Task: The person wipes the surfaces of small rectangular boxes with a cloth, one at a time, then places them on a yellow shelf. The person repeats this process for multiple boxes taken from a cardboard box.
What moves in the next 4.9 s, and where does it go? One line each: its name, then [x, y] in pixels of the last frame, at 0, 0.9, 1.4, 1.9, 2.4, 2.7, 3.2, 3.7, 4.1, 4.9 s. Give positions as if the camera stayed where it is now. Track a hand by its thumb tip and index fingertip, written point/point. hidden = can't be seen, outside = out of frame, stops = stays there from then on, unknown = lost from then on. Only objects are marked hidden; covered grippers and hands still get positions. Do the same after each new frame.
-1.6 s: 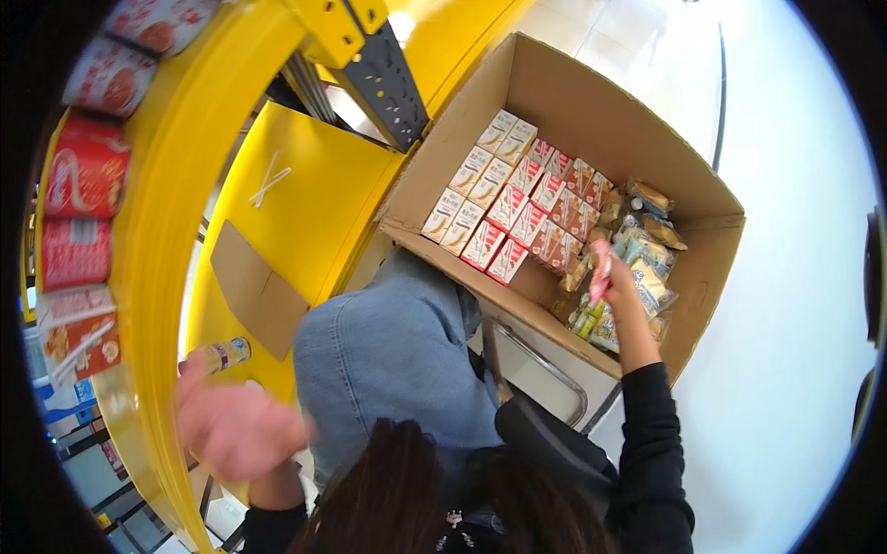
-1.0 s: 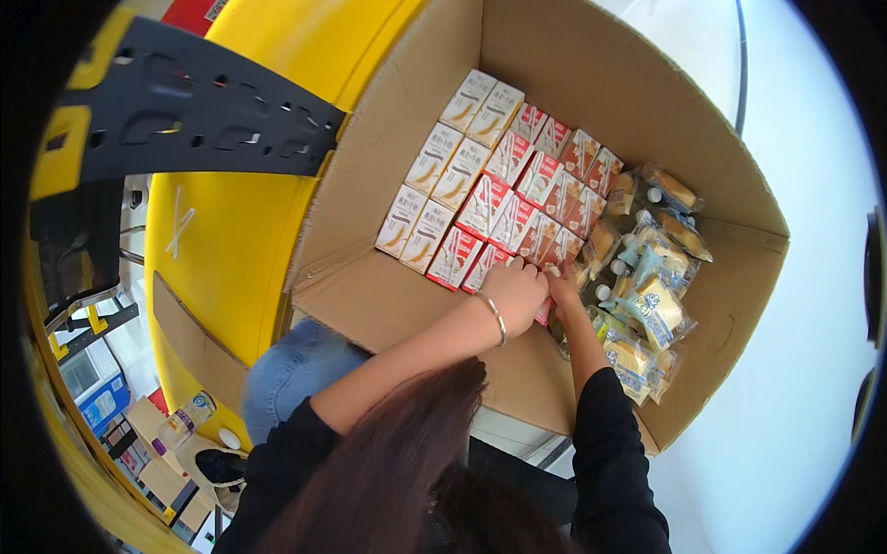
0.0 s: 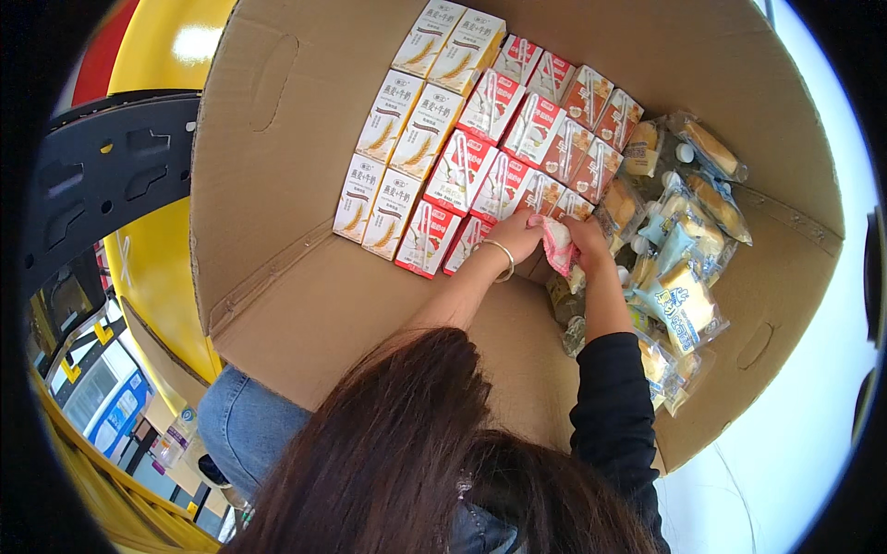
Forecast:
white cloth with pink trim: [556, 244] [540, 280] [497, 378] outside outside hidden hidden hidden outside outside
brown and white drink carton: [572, 212] [567, 226] [442, 311] [272, 527] hidden hidden hidden hidden hidden hidden
left hand: [541, 229]/[534, 218] [554, 230]/[548, 224] [439, 308]/[440, 227] outside/[211, 512] unknown
right hand: [559, 217]/[570, 211] [556, 240]/[570, 235] [457, 322]/[443, 287] outside/[250, 498] unknown

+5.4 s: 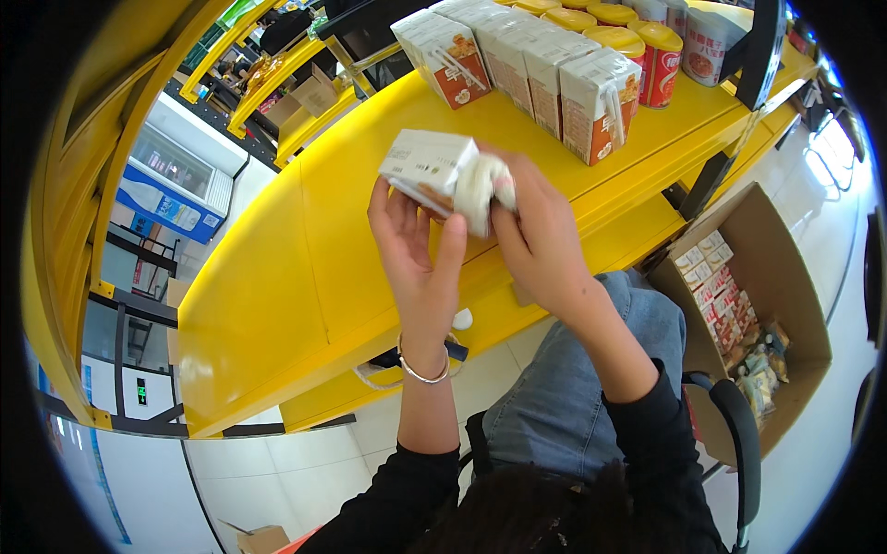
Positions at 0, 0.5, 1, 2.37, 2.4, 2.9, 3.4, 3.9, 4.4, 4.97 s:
white cloth with pink trim: [484, 191] [466, 148] [434, 189] [459, 184] [466, 173] [429, 318] [471, 255] [472, 236] [476, 169] [467, 151]
brown and white drink carton: [428, 175] [435, 215] [402, 233] [373, 238] [378, 231] [401, 207] [443, 165] [458, 151] [469, 92] [464, 68]
left hand: [458, 212]/[385, 170] [445, 225]/[401, 177] [337, 224]/[365, 184] [371, 217]/[331, 204] [388, 209]/[336, 200] [319, 239]/[357, 184] [380, 205]/[401, 160] [407, 200]/[416, 153] [452, 119]/[444, 96] [451, 94]/[447, 78]
right hand: [498, 205]/[480, 152] [502, 156]/[489, 95] [439, 182]/[446, 194] [467, 183]/[453, 164] [471, 172]/[458, 148] [436, 305]/[413, 268] [487, 249]/[479, 183] [498, 238]/[494, 169] [500, 165]/[498, 110] [478, 139]/[492, 86]

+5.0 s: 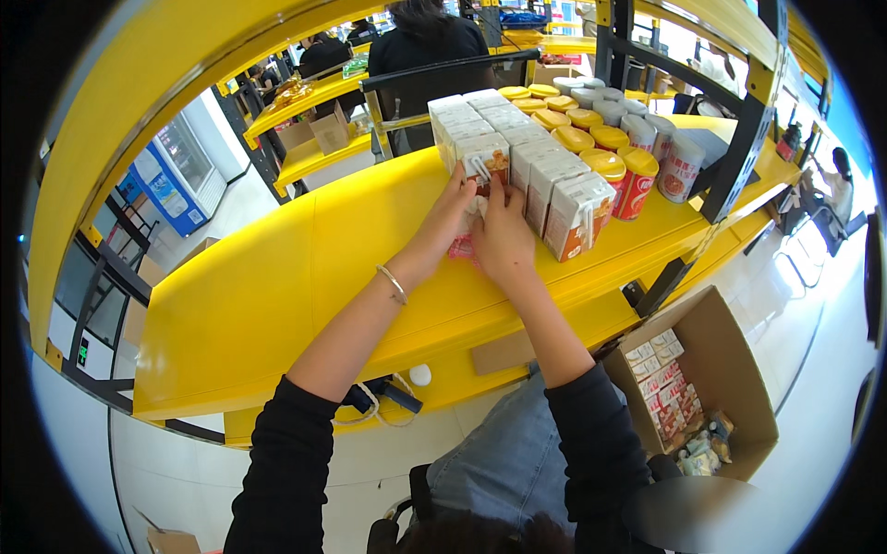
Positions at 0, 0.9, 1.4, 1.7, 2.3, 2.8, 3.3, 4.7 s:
white cloth with pink trim: [467, 230] [733, 399] [643, 463] [616, 462] [624, 446] [625, 459] [655, 449] [528, 334]
brown and white drink carton: hidden [647, 426] [647, 426] [647, 426] [647, 426] [648, 428] [676, 409] [520, 271]
left hand: [470, 182]/[467, 164] [560, 389]/[572, 355] [666, 406]/[672, 400] [658, 429]/[660, 424] [647, 435]/[636, 433] [650, 430]/[639, 428] [675, 420]/[662, 401] [498, 301]/[481, 273]
right hand: [478, 222]/[500, 180] [740, 400]/[739, 383] [650, 450]/[645, 451] [621, 453]/[621, 458] [629, 442]/[624, 446] [637, 448]/[629, 445] [669, 429]/[671, 428] [536, 300]/[547, 263]

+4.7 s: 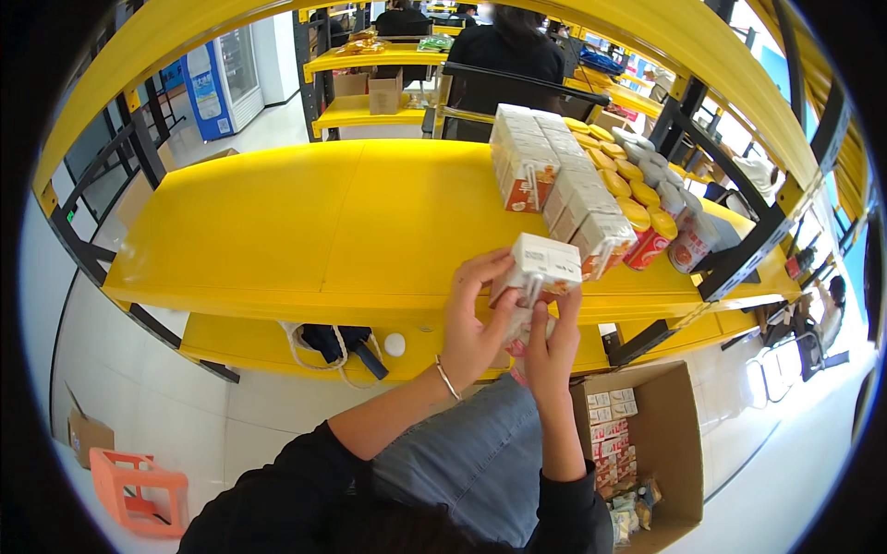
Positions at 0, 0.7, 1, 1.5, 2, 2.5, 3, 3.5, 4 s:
white cloth with pink trim: [524, 332] [533, 223] [498, 216] [543, 273] [504, 303] [520, 305] [542, 257] [572, 282] [500, 288]
brown and white drink carton: [538, 274] [500, 254] [483, 270] [499, 254] [507, 252] [507, 251] [508, 246] [505, 246] [480, 245]
left hand: [512, 292]/[507, 262] [485, 264]/[480, 220] [486, 262]/[481, 225] [476, 246]/[479, 221] [479, 251]/[481, 228] [484, 265]/[478, 224] [477, 261]/[476, 238] [484, 268]/[479, 231] [492, 277]/[473, 224]
right hand: [542, 305]/[561, 278] [537, 217]/[532, 188] [488, 245]/[482, 218] [534, 315]/[540, 277] [496, 341]/[483, 305] [529, 337]/[518, 293] [541, 301]/[547, 249] [575, 303]/[591, 264] [516, 317]/[507, 286]

